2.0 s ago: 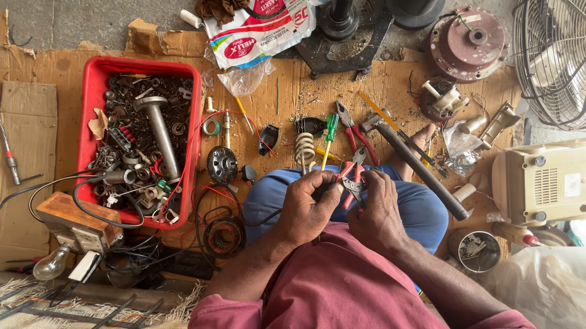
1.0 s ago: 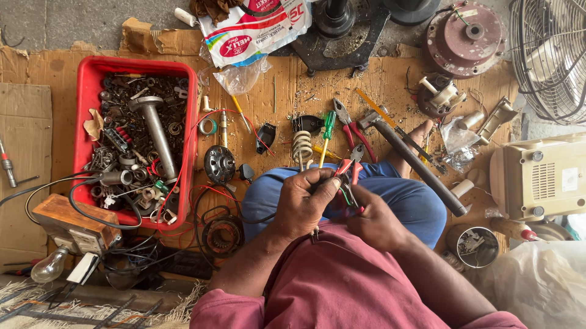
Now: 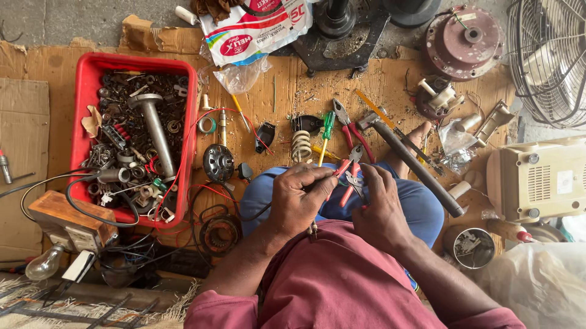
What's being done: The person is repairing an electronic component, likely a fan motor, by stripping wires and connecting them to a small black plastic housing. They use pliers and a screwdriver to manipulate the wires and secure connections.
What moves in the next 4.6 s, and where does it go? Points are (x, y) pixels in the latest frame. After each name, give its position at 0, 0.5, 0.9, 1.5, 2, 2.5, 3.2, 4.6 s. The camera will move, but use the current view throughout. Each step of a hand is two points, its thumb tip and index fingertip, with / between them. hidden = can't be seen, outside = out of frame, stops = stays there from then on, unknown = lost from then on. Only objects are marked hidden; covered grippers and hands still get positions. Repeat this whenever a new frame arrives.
red-handled wire stripper: (355, 186) (352, 186) (353, 187) (371, 190) (400, 220) (415, 226) stops
black power cord: (258, 215) (262, 212) (263, 212) (262, 214) (233, 203) (300, 193) (304, 179) (250, 188)
left hand: (333, 181)/(334, 173) (340, 184)/(343, 174) (341, 186)/(342, 178) (334, 188)/(337, 182) (296, 174)/(301, 170) (313, 193)/(320, 190) (313, 183)/(310, 176) (266, 186)/(265, 179)
right hand: (361, 206)/(363, 164) (359, 207)/(364, 165) (363, 203)/(365, 169) (372, 196)/(374, 180) (397, 236)/(421, 196) (329, 196)/(323, 184) (319, 172)/(335, 187) (319, 195)/(307, 184)

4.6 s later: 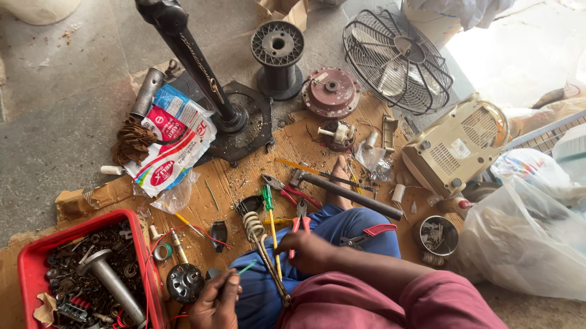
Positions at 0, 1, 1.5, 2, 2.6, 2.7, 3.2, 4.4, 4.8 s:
coiled metal heating element: (261, 245) (267, 231) (267, 241) (260, 222) (255, 220) (257, 220) (257, 217) (260, 215) (256, 213)
black power cord: (223, 288) (230, 265) (230, 240) (227, 234) (239, 234) (240, 233) (242, 228) (240, 224) (241, 220)
left hand: (236, 278)/(233, 271) (236, 257)/(234, 247) (241, 232)/(239, 222) (236, 226)/(231, 216) (237, 229)/(232, 221) (239, 227)/(235, 219) (242, 223)/(238, 214) (249, 211)/(242, 210) (248, 207)/(244, 204)
right hand: (288, 259)/(274, 255) (272, 214)/(264, 210) (271, 212)/(263, 208) (262, 204)/(259, 196) (253, 223)/(252, 218) (253, 221)/(251, 217) (255, 221)/(250, 218) (262, 205)/(256, 202) (259, 210)/(255, 205)

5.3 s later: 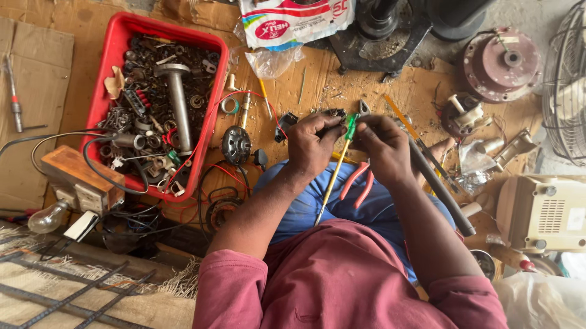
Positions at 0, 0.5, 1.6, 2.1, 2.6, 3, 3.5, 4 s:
coiled metal heating element: (355, 134) (343, 135) (349, 140) (345, 142) (346, 148) (344, 150) (338, 161) (329, 141)
black power cord: (326, 132) (327, 139) (341, 165) (335, 173) (318, 192) (332, 185) (317, 194) (315, 142)
left hand: (343, 127)/(340, 119) (341, 130)/(340, 122) (347, 136)/(345, 125) (341, 132)/(340, 128) (342, 137)/(335, 133) (338, 143)/(334, 142) (337, 146)/(333, 152) (332, 129)/(322, 124)
right hand: (354, 130)/(351, 119) (346, 130)/(344, 120) (354, 137)/(351, 130) (352, 141)/(350, 130) (350, 144)/(342, 141) (351, 150)/(342, 147) (344, 154)/(340, 152) (333, 153)/(326, 135)

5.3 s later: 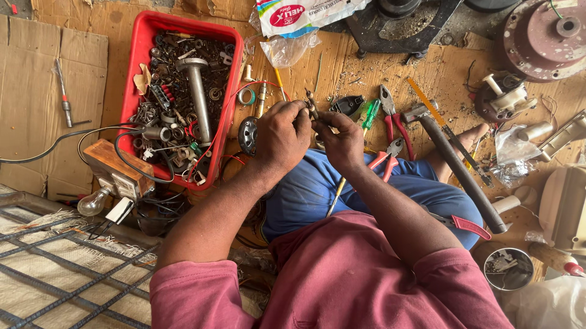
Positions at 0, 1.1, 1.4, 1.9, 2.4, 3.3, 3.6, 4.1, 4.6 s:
orange-handled pliers: (388, 158) (388, 158) (388, 158) (388, 158) (388, 158) (388, 158) (388, 158) (380, 159) (412, 155)
coiled metal heating element: (316, 121) (332, 137) (331, 134) (341, 142) (347, 133) (350, 127) (347, 126) (326, 124) (324, 123)
black power cord: (299, 123) hidden hidden (320, 184) (333, 138) (336, 162) (320, 173) (317, 163) (316, 156)
left hand: (306, 110)/(305, 105) (328, 117)/(325, 117) (329, 112)/(322, 119) (333, 129)/(337, 132) (345, 130)/(343, 121) (339, 128)/(341, 124) (345, 127)/(351, 115) (336, 112)/(337, 104) (331, 108)/(338, 93)
right hand: (314, 124)/(315, 115) (332, 106)/(334, 109) (331, 102)/(337, 106) (347, 122)/(349, 123) (357, 117)/(354, 120) (363, 117)/(362, 117) (364, 121)/(360, 119) (374, 152)/(396, 159) (429, 167)/(418, 149)

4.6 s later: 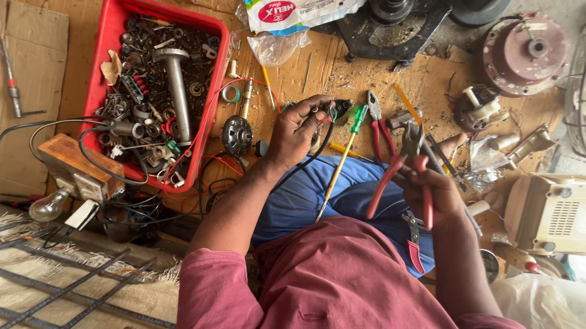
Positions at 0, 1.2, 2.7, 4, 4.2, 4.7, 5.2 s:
orange-handled pliers: (407, 169) (342, 169) (352, 173) (372, 161) (374, 166) (385, 167) (367, 175)
coiled metal heating element: (315, 130) (318, 126) (321, 126) (329, 118) (329, 113) (321, 114) (322, 138)
black power cord: (306, 163) (305, 164) (320, 150) (337, 132) (337, 133) (332, 136) (334, 153)
left hand: (323, 115)/(330, 100) (326, 112)/(335, 101) (329, 114)/(338, 104) (339, 114)/(347, 102) (339, 110)/(346, 98) (329, 115)/(331, 106) (330, 140)/(336, 128)
right hand: (414, 176)/(404, 158) (359, 227)/(347, 201) (383, 232)/(370, 211) (391, 203)/(383, 181) (393, 217)/(388, 200) (376, 195)/(386, 183) (376, 135)/(368, 133)

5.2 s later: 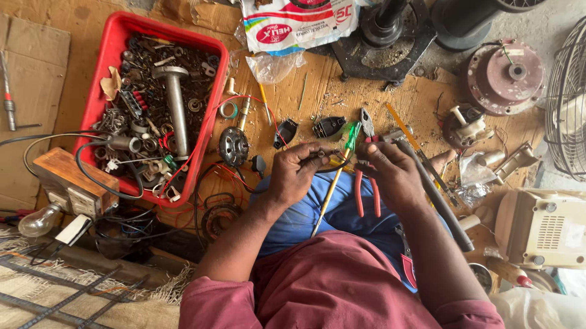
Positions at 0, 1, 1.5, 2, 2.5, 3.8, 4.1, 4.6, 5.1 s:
coiled metal heating element: (319, 155) (330, 151) (342, 146) (343, 150) (348, 153) (362, 145) (361, 146) (357, 147) (352, 144)
black power cord: (330, 170) (325, 172) (333, 177) (330, 180) (326, 179) (315, 180) (316, 177) (320, 174) (337, 165)
left hand: (326, 158)/(332, 146) (323, 153)/(322, 140) (343, 154)/(349, 132) (343, 153)/(346, 142) (347, 146)/(346, 140) (350, 129)/(348, 129) (349, 127)/(345, 128) (345, 127)/(342, 128) (343, 130)/(343, 128)
right hand: (370, 153)/(362, 151) (350, 162)/(345, 152) (352, 163)/(347, 149) (353, 162)/(349, 150) (350, 161)/(353, 151) (357, 146)/(360, 146) (355, 147)/(358, 143) (355, 150)/(356, 143) (355, 147)/(354, 139)

